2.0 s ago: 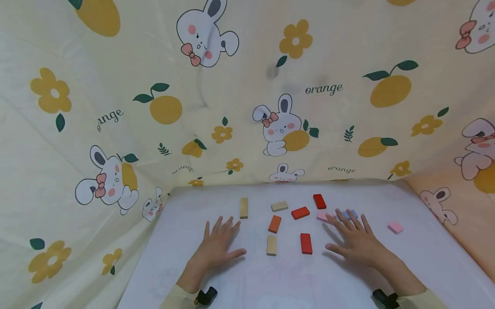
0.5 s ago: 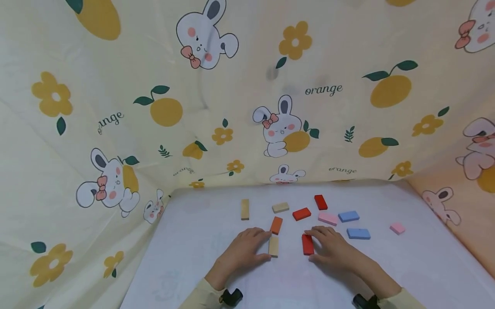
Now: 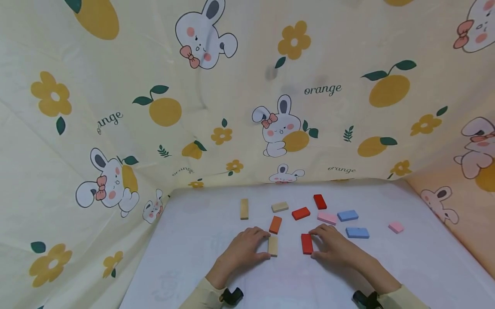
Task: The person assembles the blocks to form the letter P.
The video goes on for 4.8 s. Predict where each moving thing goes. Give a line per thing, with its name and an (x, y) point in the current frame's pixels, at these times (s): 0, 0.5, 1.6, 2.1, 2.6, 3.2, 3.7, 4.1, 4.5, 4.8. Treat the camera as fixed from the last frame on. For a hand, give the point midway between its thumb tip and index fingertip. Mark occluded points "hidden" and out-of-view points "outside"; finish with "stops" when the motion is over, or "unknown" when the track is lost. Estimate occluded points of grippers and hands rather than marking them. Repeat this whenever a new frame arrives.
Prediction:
plain wooden block: (273, 245) (273, 249) (279, 273) (280, 274) (280, 274) (281, 277) stops
red block: (307, 244) (306, 246) (288, 249) (284, 252) (282, 253) stops
left hand: (274, 246) (274, 249) (281, 273) (280, 275) (281, 274) (282, 277) (282, 278) (282, 278) (281, 270) (283, 265)
right hand: (313, 247) (312, 248) (296, 249) (291, 253) (290, 254) (288, 255) (288, 256) (288, 256) (288, 248) (288, 232)

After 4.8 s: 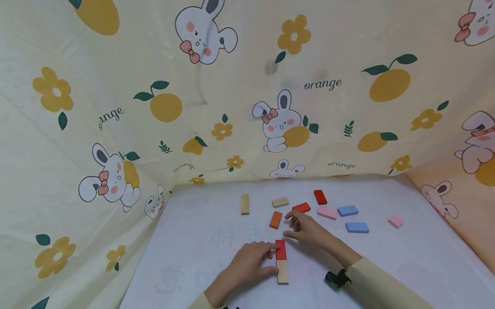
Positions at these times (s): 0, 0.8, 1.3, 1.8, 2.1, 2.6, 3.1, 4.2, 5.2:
orange block: (276, 220) (275, 220) (277, 221) (280, 228) (280, 232) stops
right hand: (288, 227) (282, 221) (284, 223) (286, 229) (286, 232) (286, 235) (287, 235) (286, 236) (288, 216)

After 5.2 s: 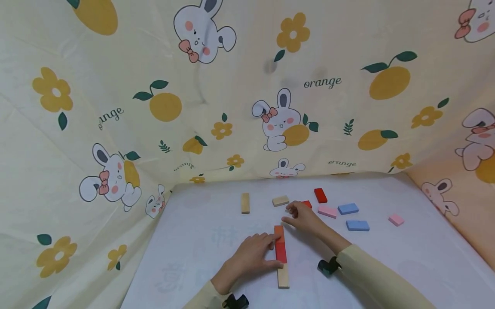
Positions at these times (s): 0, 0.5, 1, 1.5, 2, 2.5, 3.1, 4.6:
plain wooden block: (281, 201) (281, 201) (280, 200) (278, 200) (278, 200) (279, 205) (279, 217) (277, 220)
right hand: (289, 215) (289, 207) (286, 204) (284, 203) (284, 202) (286, 206) (285, 217) (284, 220)

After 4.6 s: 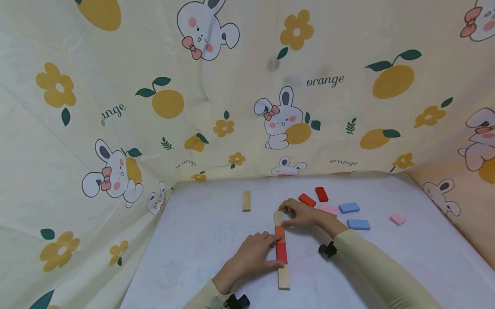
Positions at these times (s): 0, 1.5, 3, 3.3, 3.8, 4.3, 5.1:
long plain wooden block: (247, 201) (247, 201) (246, 201) (247, 201) (250, 201) (261, 197) (277, 199)
right hand: (284, 218) (270, 199) (253, 201) (253, 201) (257, 201) (267, 197) (284, 199)

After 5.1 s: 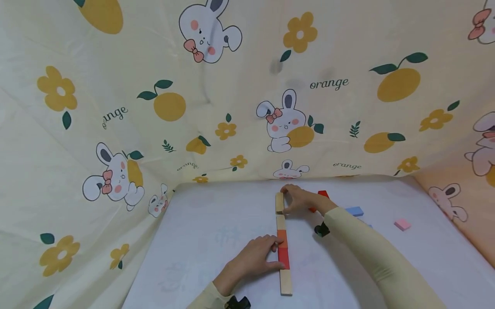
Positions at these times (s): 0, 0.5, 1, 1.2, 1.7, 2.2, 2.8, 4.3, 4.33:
red block: (313, 209) (313, 209) (313, 209) (313, 209) (313, 209) (313, 209) (313, 209) (306, 202) (306, 202)
left hand: (288, 254) (288, 255) (288, 254) (288, 254) (288, 255) (288, 251) (289, 243) stops
right hand: (286, 202) (286, 204) (285, 204) (285, 205) (285, 205) (292, 200) (312, 202) stops

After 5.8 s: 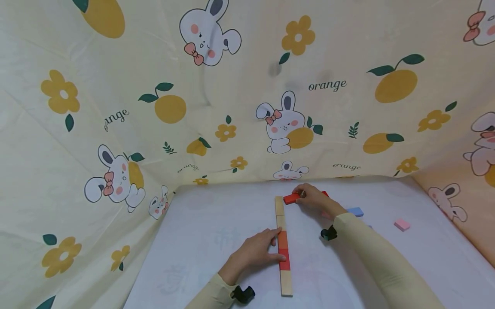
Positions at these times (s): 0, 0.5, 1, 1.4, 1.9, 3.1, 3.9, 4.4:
dark red block: (325, 194) (325, 194) (325, 194) (325, 194) (325, 194) (323, 196) (311, 196) (310, 197)
right hand: (298, 198) (298, 197) (298, 198) (299, 196) (320, 192) (329, 200) (313, 197) (312, 198)

